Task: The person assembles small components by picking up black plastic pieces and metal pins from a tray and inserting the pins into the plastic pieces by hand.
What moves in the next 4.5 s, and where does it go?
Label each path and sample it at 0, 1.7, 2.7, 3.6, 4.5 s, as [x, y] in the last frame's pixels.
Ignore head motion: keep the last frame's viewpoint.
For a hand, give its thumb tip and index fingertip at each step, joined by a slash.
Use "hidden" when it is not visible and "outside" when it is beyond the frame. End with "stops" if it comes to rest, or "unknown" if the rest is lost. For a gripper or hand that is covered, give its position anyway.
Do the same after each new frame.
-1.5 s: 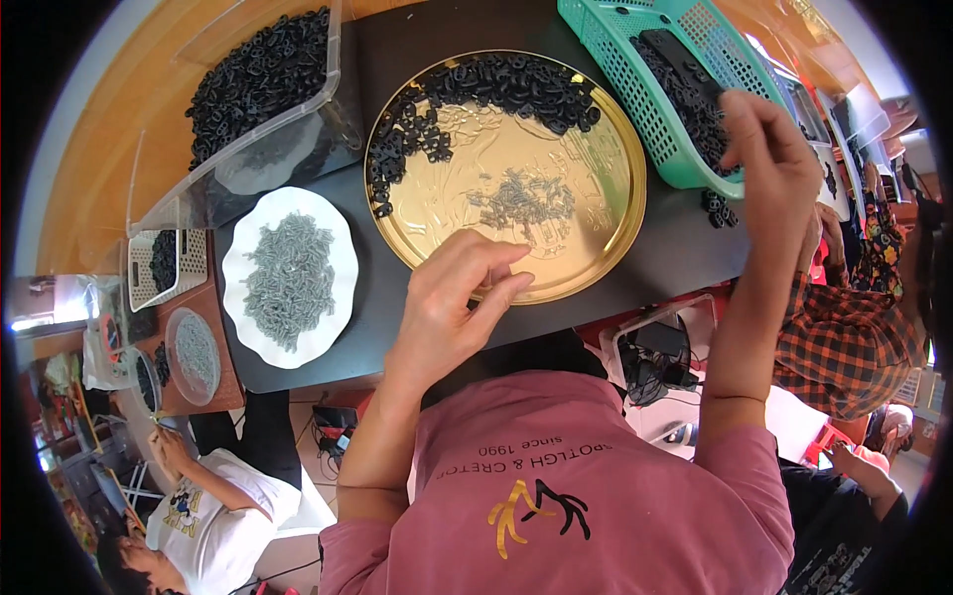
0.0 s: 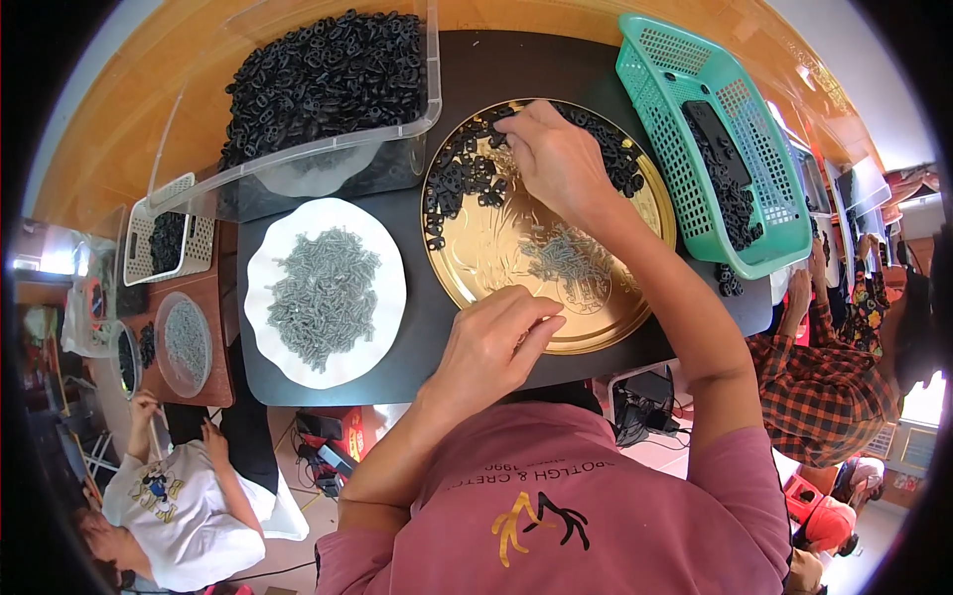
small black plastic clip piece: hidden hidden [501, 184] [508, 215] hidden
left hand: [551, 322]/[550, 312] [550, 322]/[548, 312] [545, 318]/[545, 308] [507, 242]/[499, 219] [545, 326]/[554, 313]
right hand: [516, 142]/[510, 131] [516, 145]/[505, 129] [515, 186]/[514, 175] [523, 214]/[511, 227] [571, 315]/[561, 326]

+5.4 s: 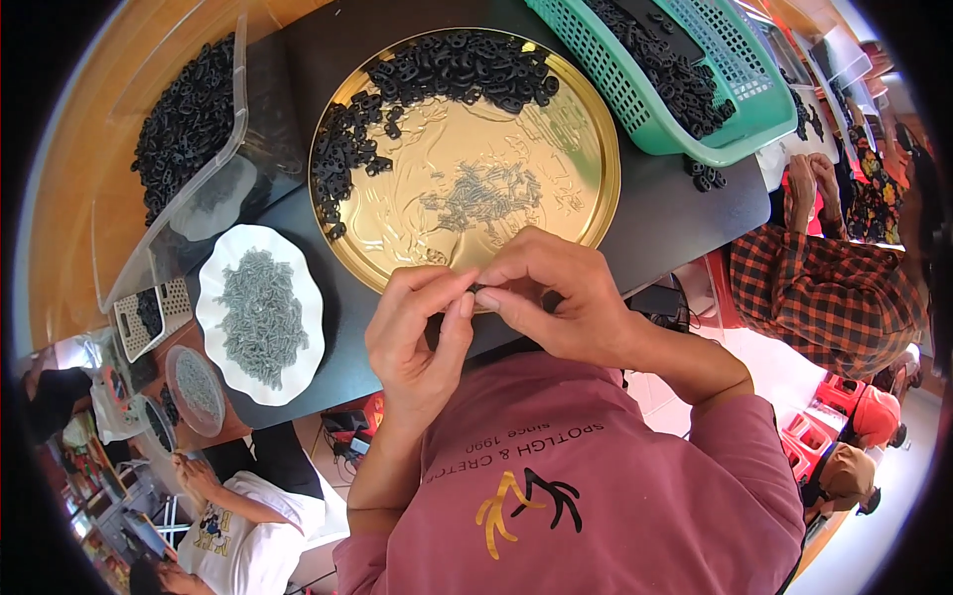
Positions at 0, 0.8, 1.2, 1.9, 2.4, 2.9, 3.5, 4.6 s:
small black plastic clip piece: [475, 289] [436, 303] [436, 301] [430, 296] [446, 276] [466, 257] [470, 253] [472, 242]
left hand: [464, 298]/[465, 272] [435, 316]/[427, 297] [436, 313]/[427, 296] [428, 308]/[423, 289] [441, 288]/[440, 268] [461, 271]/[459, 253] [469, 264]/[464, 251] [467, 254]/[468, 242]
right hand: [495, 300]/[491, 284] [523, 251]/[518, 238] [510, 243]/[500, 231] [527, 248]/[523, 236] [509, 231]/[498, 219] [484, 240]/[480, 236] [479, 239]/[485, 237] [500, 241]/[502, 224]

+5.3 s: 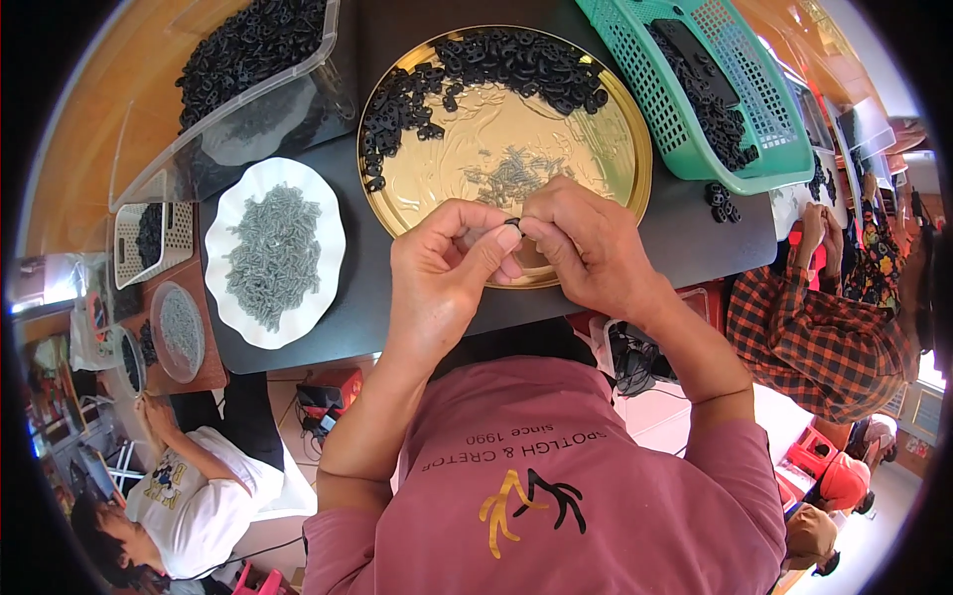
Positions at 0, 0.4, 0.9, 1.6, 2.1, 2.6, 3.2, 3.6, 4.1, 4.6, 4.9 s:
small black plastic clip piece: [512, 225] [501, 215] [484, 214] [482, 218] [483, 220] [471, 213] [483, 216] [496, 224] [510, 222] [500, 225] [505, 219]
rounded black plastic clip piece: hidden hidden hidden hidden hidden [453, 80] [499, 158] [514, 170] [513, 171] [520, 181] [523, 185]
left hand: [512, 231]/[511, 227] [497, 225]/[496, 221] [479, 224]/[479, 217] [475, 229]/[478, 220] [477, 229]/[481, 220] [466, 223]/[467, 214] [483, 226]/[481, 210] [491, 234]/[489, 216] [505, 233]/[500, 217] [503, 241]/[501, 226] [500, 233]/[496, 214]
right hand: [531, 228]/[533, 223] [529, 211]/[530, 204] [504, 95]/[491, 78] [471, 73]/[465, 58] [467, 80]/[471, 76] [460, 88]/[462, 76] [519, 165]/[509, 147] [525, 181]/[512, 154] [526, 177]/[508, 161] [529, 193]/[505, 175] [534, 187]/[510, 171]

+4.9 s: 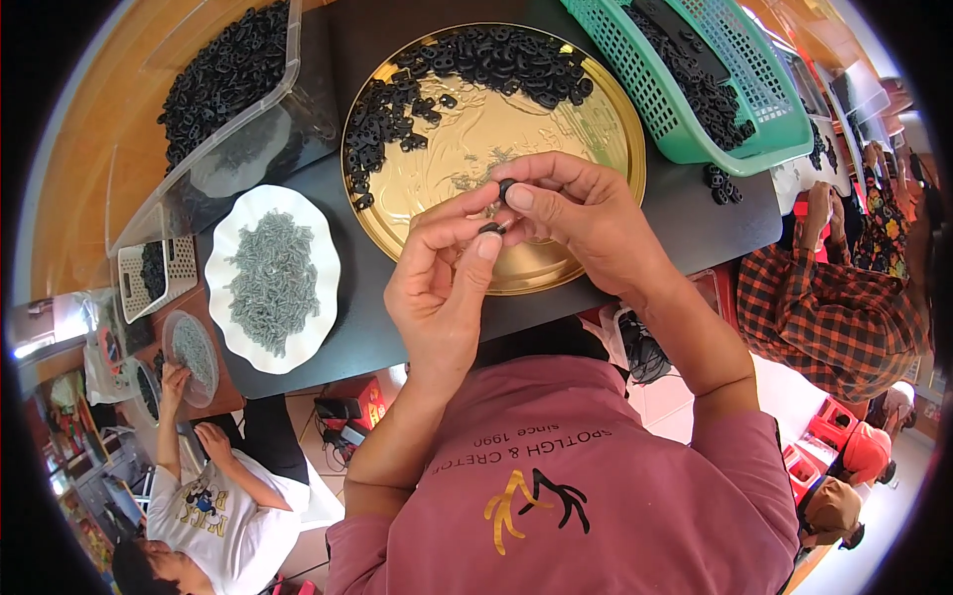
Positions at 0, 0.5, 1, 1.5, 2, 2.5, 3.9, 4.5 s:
small black plastic clip piece: [491, 229] [481, 213] [488, 214] [494, 214] [486, 212] [494, 245] [489, 255] [538, 240]
rounded black plastic clip piece: [508, 190] [507, 190] [507, 200] [500, 202] [488, 201] [492, 235] [489, 249] [537, 232]
left hand: [488, 244]/[482, 224] [474, 224]/[472, 211] [482, 224]/[481, 214] [485, 224]/[489, 220] [482, 225]/[484, 218] [519, 258]/[498, 216] [513, 261]/[491, 236] [522, 267]/[507, 224]
right hand: [518, 192]/[493, 177] [528, 197]/[513, 172] [528, 209]/[516, 187] [521, 211]/[510, 190] [512, 208]/[501, 191] [513, 219]/[501, 204] [510, 231]/[525, 256] [569, 226]/[560, 237]

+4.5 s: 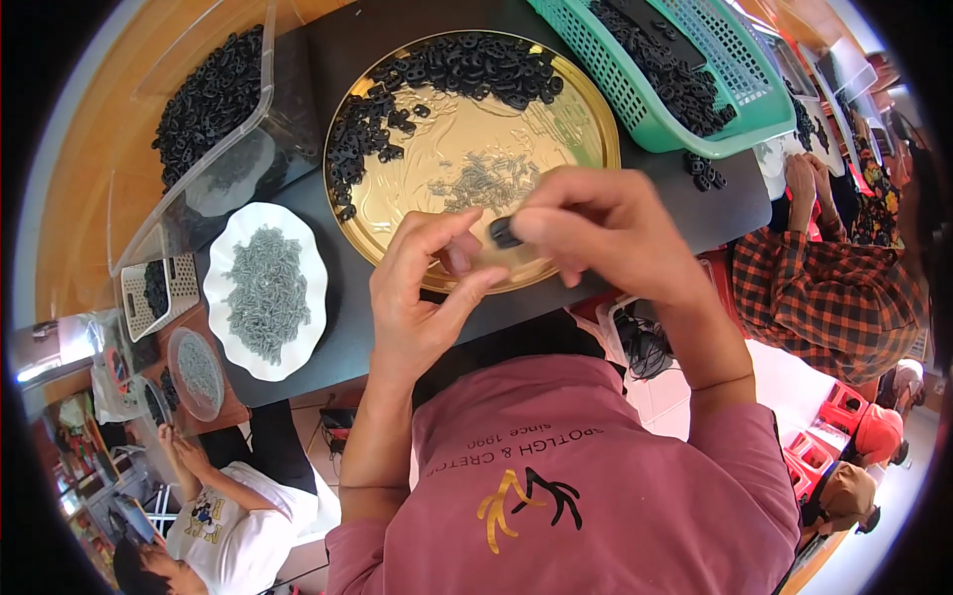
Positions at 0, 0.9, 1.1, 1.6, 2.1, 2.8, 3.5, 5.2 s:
small black plastic clip piece: [421, 110] [421, 110] [421, 110] [419, 116] [427, 155] [491, 270] [493, 272] [418, 260]
left hand: [498, 265]/[479, 223] [486, 259]/[484, 244] [483, 259]/[485, 246] [483, 258]/[486, 245] [447, 233]/[443, 224] [483, 283]/[475, 271] [485, 287]/[480, 266] [417, 272]/[409, 256]
right hand: [532, 220]/[528, 233] [450, 111]/[451, 108] [434, 104]/[438, 101] [438, 114]/[439, 109] [447, 158]/[447, 151] [515, 275]/[503, 259] [539, 269]/[536, 258] [513, 237]/[502, 225]

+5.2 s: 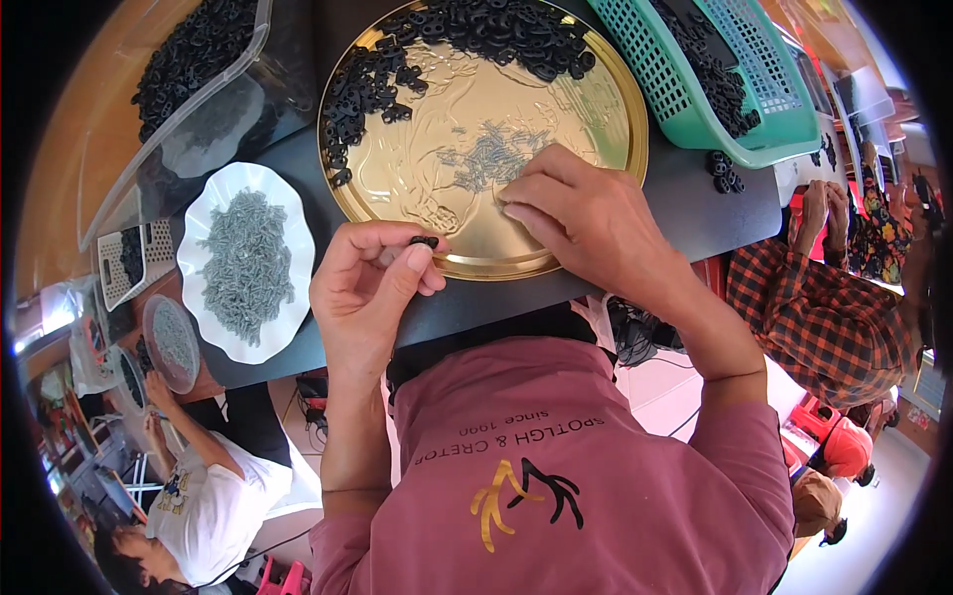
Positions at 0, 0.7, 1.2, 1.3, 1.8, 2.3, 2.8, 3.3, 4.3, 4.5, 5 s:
small black plastic clip piece: [424, 241] [421, 249] hidden hidden hidden hidden hidden [469, 203] stops
small metal spring pin: hidden hidden [496, 185] [493, 189] [500, 212] [488, 193] [483, 211] [487, 206] [486, 197] stops
left hand: [420, 253]/[412, 234] [417, 259]/[408, 240] [438, 242]/[440, 218] [452, 232]/[456, 212] [492, 226]/[492, 216] [472, 208]/[475, 206] [470, 215]/[480, 212] [464, 217]/[465, 176] [467, 213]/[464, 194] stops
right hand: [526, 220]/[516, 206] [510, 215]/[509, 204] [512, 200]/[518, 192] [512, 203]/[515, 195] [517, 219]/[508, 189] [520, 201]/[504, 173] [507, 218]/[496, 202] [507, 216]/[505, 206] [502, 201]/[503, 196] unknown

